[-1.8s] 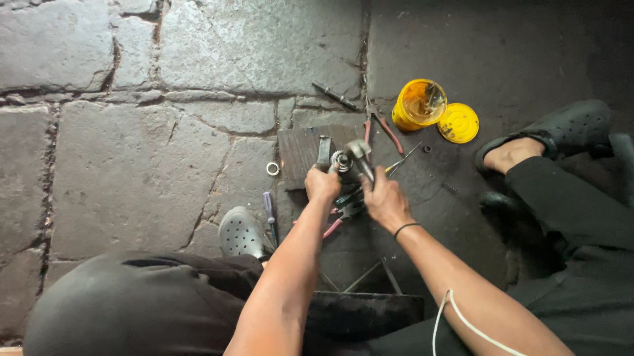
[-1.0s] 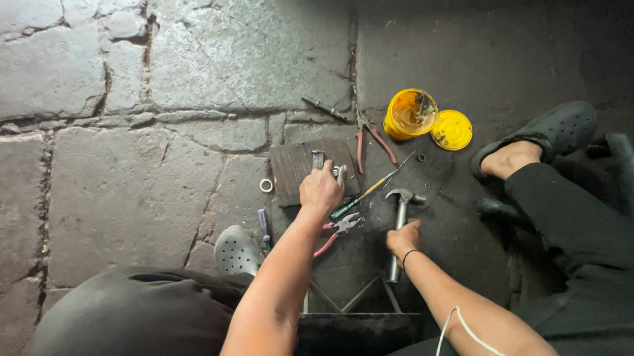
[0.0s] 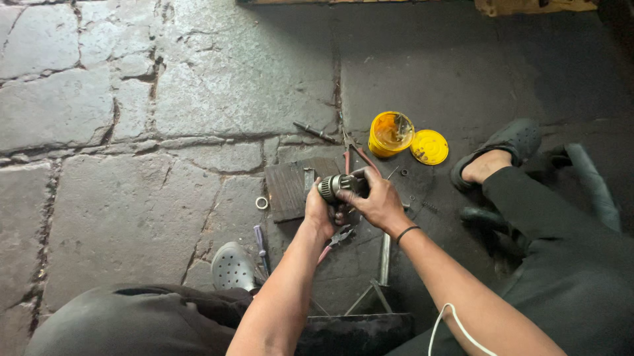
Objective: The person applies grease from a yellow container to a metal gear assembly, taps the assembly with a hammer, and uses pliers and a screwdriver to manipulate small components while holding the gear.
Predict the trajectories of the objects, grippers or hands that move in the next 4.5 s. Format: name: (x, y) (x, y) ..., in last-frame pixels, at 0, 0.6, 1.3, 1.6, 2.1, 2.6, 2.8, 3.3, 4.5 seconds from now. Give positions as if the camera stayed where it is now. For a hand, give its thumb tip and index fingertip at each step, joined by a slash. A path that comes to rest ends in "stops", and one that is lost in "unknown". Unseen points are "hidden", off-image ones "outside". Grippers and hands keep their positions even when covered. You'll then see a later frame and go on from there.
metal claw hammer: (385, 249) (385, 249) (385, 249) (385, 249) (385, 249) (385, 249) (385, 249) (385, 249) (397, 219)
metal shaft with pinion gear: (349, 183) (347, 182) (346, 181) (343, 183) (349, 182) (360, 190) (357, 189) (365, 184) (383, 222)
left hand: (317, 176)/(341, 190) (318, 164)/(326, 177) (319, 162)/(326, 174) (319, 166)/(328, 177) (322, 169)/(328, 177) (355, 184)/(347, 179) (352, 178)/(343, 176) (310, 177)/(328, 191) (310, 186)/(321, 205)
right hand: (341, 194)/(356, 181) (352, 191)/(355, 174) (345, 188)/(356, 174) (342, 181)/(357, 162) (358, 187)/(361, 173) (365, 179)/(359, 183) (362, 177)/(358, 182) (377, 180)/(380, 174) (398, 227)/(398, 231)

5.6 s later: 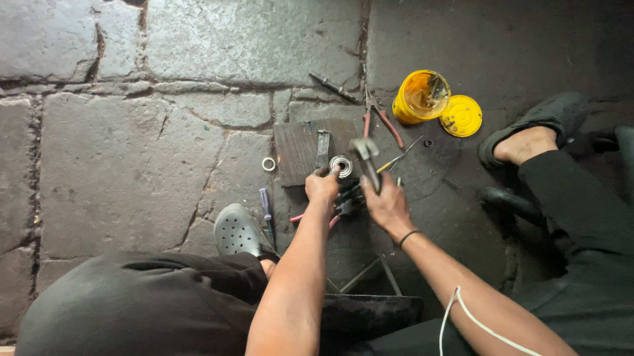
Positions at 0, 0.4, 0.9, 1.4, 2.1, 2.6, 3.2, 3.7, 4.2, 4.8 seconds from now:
metal claw hammer: (371, 173) (371, 184) (383, 171) (381, 147) (389, 151) (380, 161) (389, 191) (402, 182) (407, 180) (377, 176)
cylindrical metal gear assembly with bearing: (340, 168) (343, 171) (343, 167) (344, 170) (346, 171) (342, 175) (340, 185) (324, 177) (331, 171) (338, 164)
left hand: (338, 165)/(327, 167) (338, 167)/(328, 168) (340, 168)/(329, 170) (342, 167)/(330, 171) (341, 168)/(330, 171) (339, 169)/(329, 173) (332, 180)/(325, 181) (334, 170)/(330, 171) unknown
right hand: (363, 177)/(375, 180) (364, 188)/(375, 188) (372, 171)/(378, 168) (377, 158)/(386, 147) (373, 162)/(381, 154) (373, 164)/(380, 165) (376, 190)/(385, 201) (360, 182)/(370, 193) (369, 180)/(381, 189) (357, 184)/(371, 184)

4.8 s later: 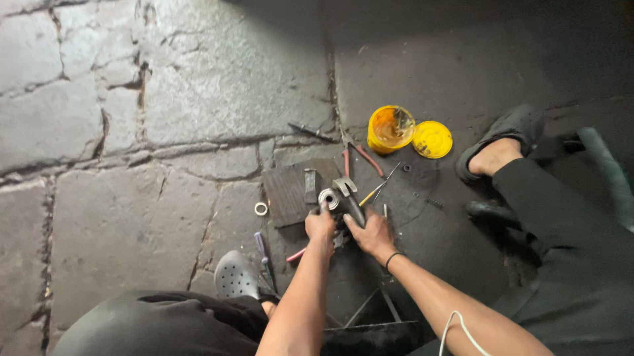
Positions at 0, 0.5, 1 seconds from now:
metal claw hammer: (355, 209) (364, 180) (362, 191)
right hand: (347, 217)/(361, 216) (352, 194)/(362, 189) (353, 196)/(366, 201)

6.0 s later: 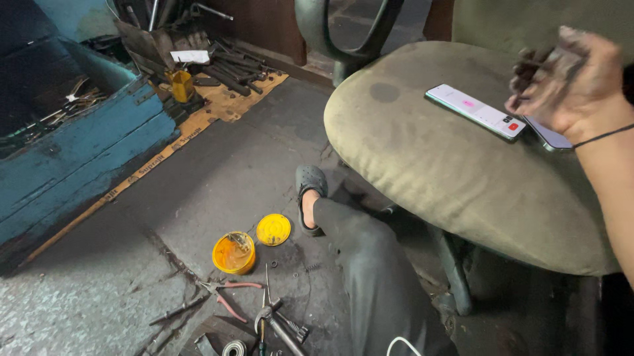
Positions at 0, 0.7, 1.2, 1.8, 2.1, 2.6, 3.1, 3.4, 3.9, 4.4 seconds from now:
metal claw hammer: (283, 336) (283, 336) (286, 317) (272, 314) (252, 309) (236, 305) (233, 312) (252, 328) (243, 328) (249, 327)
cylindrical metal gear assembly with bearing: hidden (241, 317) (234, 325) (237, 335) (227, 332) (227, 329) (232, 332) (233, 330) (226, 329) (233, 328)
short flat metal bar: (206, 347) (206, 347) (206, 347) (206, 347) (192, 335) stops
right hand: (565, 33)/(530, 58) (252, 231)/(255, 227) (289, 341)/(299, 315) (265, 331)/(273, 334) (247, 334)/(259, 337) (235, 327)/(253, 324) (233, 331)/(252, 323) (247, 342)/(267, 332) (239, 339)/(259, 330) (241, 338)/(253, 325)

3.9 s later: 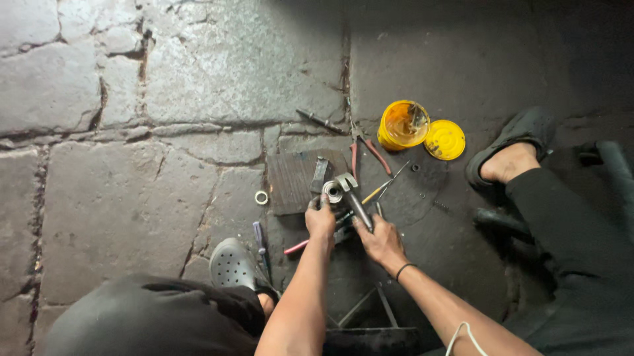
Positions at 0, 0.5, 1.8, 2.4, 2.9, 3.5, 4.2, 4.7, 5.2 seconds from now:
metal claw hammer: (359, 209) (366, 213) (373, 195) (380, 185) (361, 210) (357, 211) (367, 208) (359, 209) (366, 211)
right hand: (354, 216)/(367, 221) (358, 217)/(369, 215) (361, 210)/(372, 213) (364, 202)/(373, 206) (354, 229)/(368, 232) (351, 227)/(361, 224) (361, 226)/(369, 223) (352, 225)/(364, 224) (359, 223)/(368, 215)

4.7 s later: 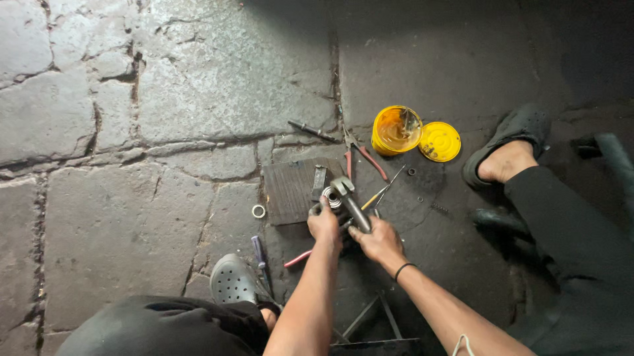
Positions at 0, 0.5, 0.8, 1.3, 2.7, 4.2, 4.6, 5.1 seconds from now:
metal claw hammer: (356, 212) (363, 213) (367, 196) (363, 211) (408, 217) (448, 281) (448, 281) hidden
cylindrical metal gear assembly with bearing: (332, 198) (335, 197) (336, 197) (336, 197) (337, 198) (386, 235) (378, 233) (373, 230)
short flat metal bar: (319, 181) (319, 181) (319, 181) (319, 181) (308, 174) (336, 185) stops
left hand: (326, 196)/(328, 203) (326, 190)/(320, 201) (327, 189)/(320, 202) (330, 194)/(329, 200) (341, 202)/(326, 183) (348, 213)/(388, 224) (339, 213)/(379, 222) (343, 218)/(370, 220)
right hand: (350, 229)/(362, 227) (356, 226)/(365, 217) (356, 218)/(365, 210) (357, 231)/(365, 225) (393, 229)/(410, 228) (414, 270)/(414, 214) (407, 228)/(409, 230) (400, 257)/(407, 215)

